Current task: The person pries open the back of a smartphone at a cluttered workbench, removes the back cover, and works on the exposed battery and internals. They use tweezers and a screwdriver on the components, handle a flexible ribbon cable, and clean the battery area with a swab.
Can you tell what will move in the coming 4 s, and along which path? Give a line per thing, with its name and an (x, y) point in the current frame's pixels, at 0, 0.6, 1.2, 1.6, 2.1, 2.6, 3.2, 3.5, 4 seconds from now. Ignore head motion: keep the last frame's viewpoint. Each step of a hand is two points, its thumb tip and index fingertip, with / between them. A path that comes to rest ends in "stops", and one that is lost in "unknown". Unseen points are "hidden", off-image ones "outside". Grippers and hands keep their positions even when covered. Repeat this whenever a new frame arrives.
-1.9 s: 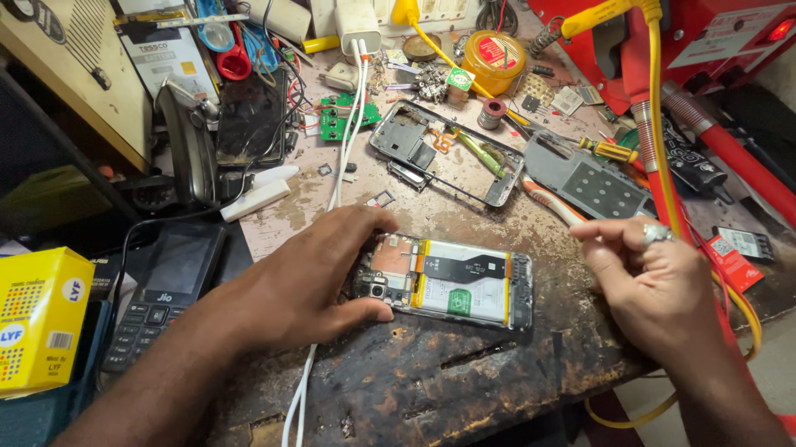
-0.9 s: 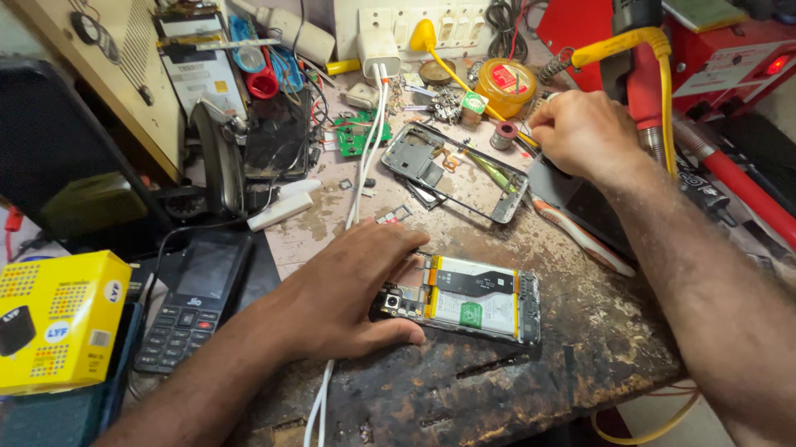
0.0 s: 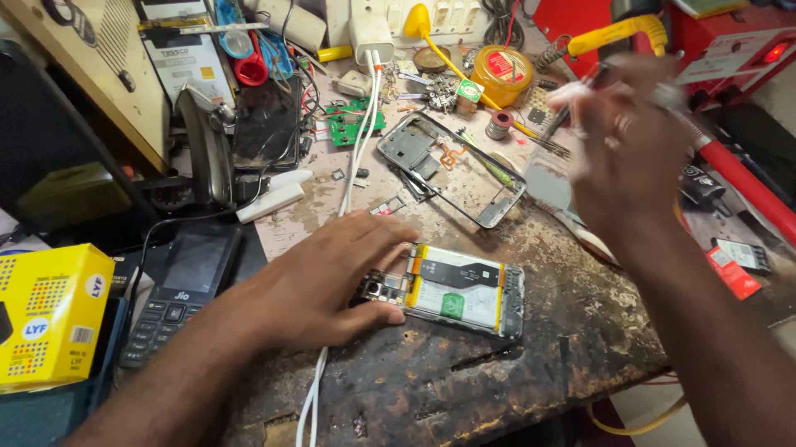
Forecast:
opened smartphone with exposed battery: (438, 288) (424, 284) (423, 281) (428, 275) (425, 257) (421, 263) (425, 266) stops
black metal tweezers: (570, 109) (619, 212) (615, 241) (607, 238) (589, 243) (620, 247) (651, 280) (648, 301) (648, 257)
left hand: (395, 321)/(411, 234) (471, 353)/(467, 244) (471, 344)/(469, 239) (482, 331)/(471, 227) (486, 328)/(467, 202) (481, 329)/(485, 220) (481, 332)/(495, 226) (483, 333)/(495, 227) (488, 330)/(499, 228)
right hand: (579, 91)/(577, 102) (567, 236)/(569, 220) (567, 252)/(576, 234) (568, 254)/(576, 228) (566, 249)/(567, 237) (578, 249)/(586, 237) (581, 263)/(605, 256) (566, 260)/(599, 263) (591, 251)/(606, 243)

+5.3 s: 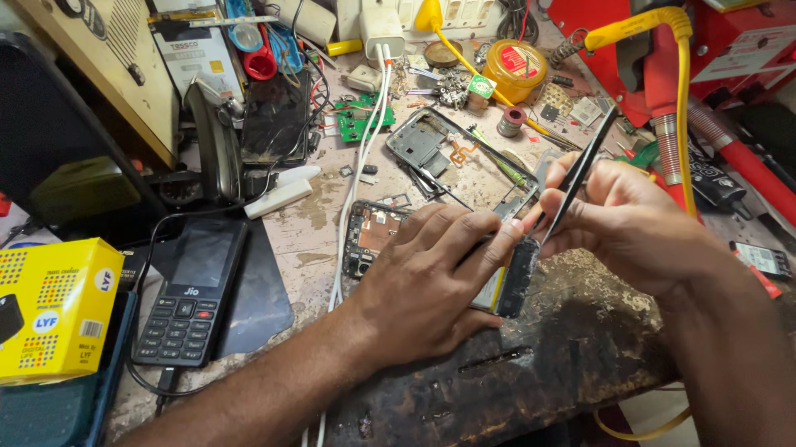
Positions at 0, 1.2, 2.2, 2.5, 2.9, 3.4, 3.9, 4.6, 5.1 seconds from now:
opened smartphone with exposed battery: (439, 255) (434, 254) (423, 255) (419, 260) (417, 263) (417, 268) stops
black metal tweezers: (578, 176) (654, 228) (557, 249) (568, 243) (552, 262) stops
yellow-handled screwdriver: (621, 169) (621, 169) (621, 169) (621, 169) (621, 169) (619, 159) (676, 194) (603, 246) (585, 246)
left hand: (502, 327)/(518, 219) (497, 323)/(504, 216) (493, 321)/(490, 216) (492, 324)/(483, 224) (492, 327)/(479, 227) (489, 322)/(478, 228) (490, 325)/(481, 230) stops
right hand: (553, 196)/(547, 189) (579, 227)/(598, 218) (589, 270)/(582, 246) (595, 260)/(594, 239) (611, 220)/(607, 203) (637, 154)/(628, 146) (670, 206)/(708, 180) (592, 258)/(608, 245) (493, 126)/(495, 112)

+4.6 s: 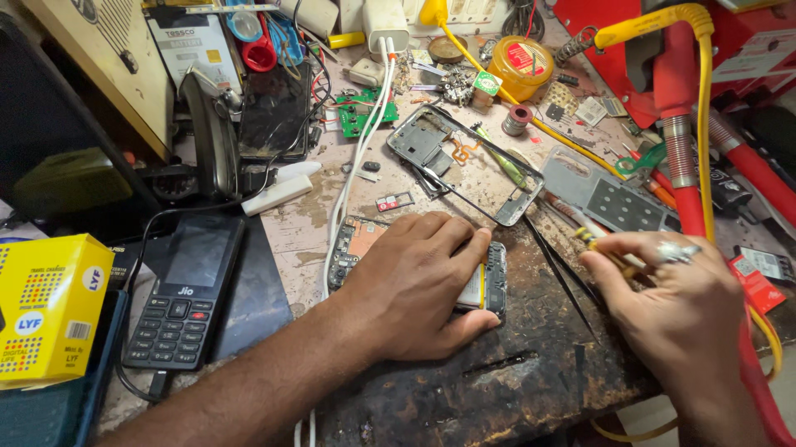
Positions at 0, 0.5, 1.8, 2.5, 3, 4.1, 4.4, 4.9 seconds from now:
yellow-handled screwdriver: (607, 248) (581, 246) stops
green precision screwdriver: (507, 164) (507, 164) (517, 247) (559, 216) (558, 215) (541, 215) (546, 207) (549, 204)
left hand: (489, 326)/(482, 230) (494, 326)/(486, 231) (492, 329)/(493, 244) (496, 328)/(483, 256) (493, 329)/(476, 252) stops
right hand: (593, 260)/(610, 247) (495, 125)/(497, 110) (519, 271)/(523, 236) (557, 224)/(617, 182) (547, 230)/(607, 189) (530, 245)/(583, 182) (531, 237)/(590, 170) (529, 232)/(592, 166)

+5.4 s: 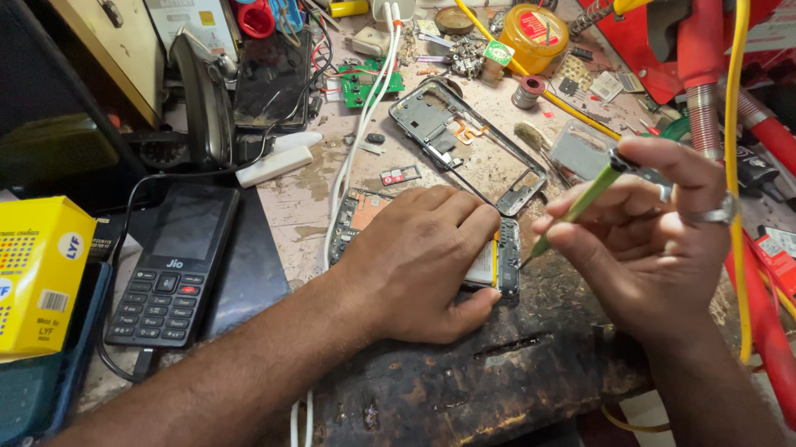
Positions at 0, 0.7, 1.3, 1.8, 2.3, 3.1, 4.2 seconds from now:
green precision screwdriver: (577, 206) (575, 230) (577, 238) (567, 258) (567, 251) (562, 256) (564, 206)
left hand: (488, 300)/(480, 232) (487, 304)/(482, 234) (504, 306)/(489, 227) (515, 312)/(515, 285) (502, 312)/(503, 285) (501, 306)/(500, 294) (458, 190)/(449, 192)
right hand: (561, 229)/(634, 149) (537, 275)/(622, 190) (542, 283)/(628, 211) (562, 282)/(631, 220) (556, 281)/(615, 205) (545, 286)/(619, 218) (546, 224)/(619, 172)

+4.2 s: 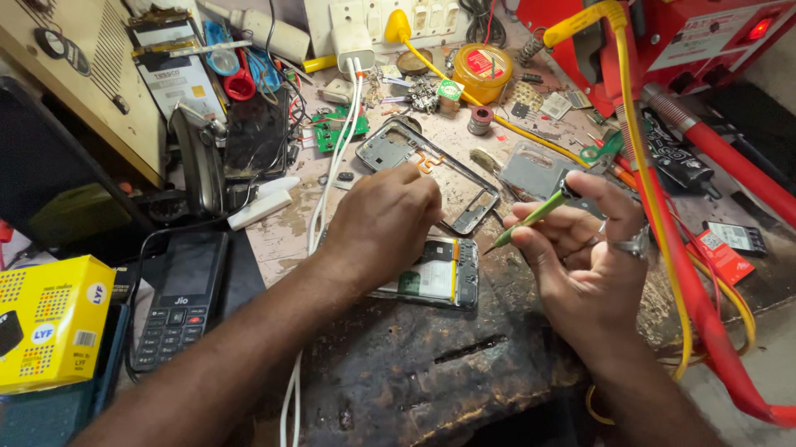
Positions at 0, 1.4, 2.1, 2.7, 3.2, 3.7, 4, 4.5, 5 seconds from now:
opened smartphone with exposed battery: (405, 266) (409, 260) (412, 263) (409, 266) (406, 211) (392, 236) (404, 212) (431, 272) (416, 277)
green precision screwdriver: (532, 216) (467, 219) (506, 204) (560, 182) (575, 178) (572, 174) (560, 178) (559, 165) (538, 177)
left hand: (436, 209)/(428, 212) (492, 257)/(485, 249) (471, 249)/(487, 244) (443, 305)/(431, 265) (436, 199)/(423, 196) (416, 203)/(405, 199) (434, 177)/(413, 177) (477, 282)/(465, 281) (472, 327)/(453, 299)
right hand: (519, 234)/(577, 181) (515, 223)/(546, 159) (531, 216)/(595, 153) (575, 192)/(573, 179) (581, 187)/(579, 171) (570, 189)/(570, 170) (563, 187)/(578, 158) (555, 185)/(560, 165) (536, 273)/(553, 252)

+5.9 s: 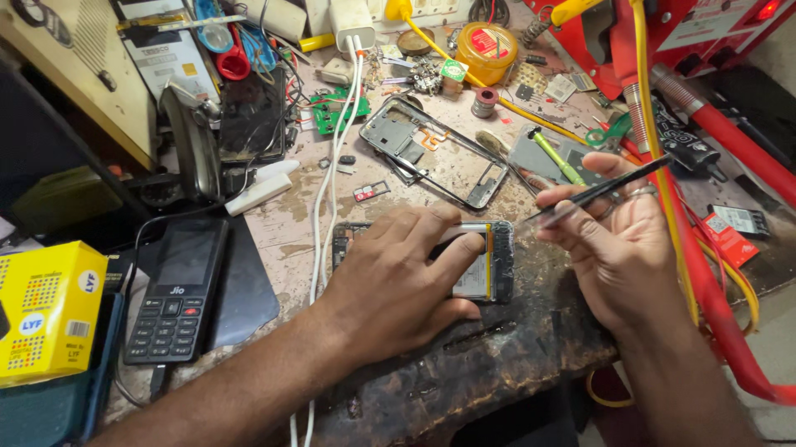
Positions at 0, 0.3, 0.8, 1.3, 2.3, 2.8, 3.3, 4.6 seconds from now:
black metal tweezers: (597, 191) (618, 197) (638, 207) (629, 187) (558, 156) (564, 157) (562, 148) (594, 220)
left hand: (477, 318)/(478, 238) (476, 319)/(480, 242) (472, 322)/(485, 244) (470, 321)/(488, 253) (479, 320)/(497, 256) (480, 318)/(504, 234) (480, 318)/(503, 238) (481, 316)/(515, 232)
right hand: (577, 206)/(592, 169) (574, 216)/(592, 189) (573, 218)/(615, 199) (566, 209)/(592, 190) (540, 185)/(537, 170) (542, 186)/(541, 163) (546, 183)/(538, 162) (538, 250)/(584, 249)

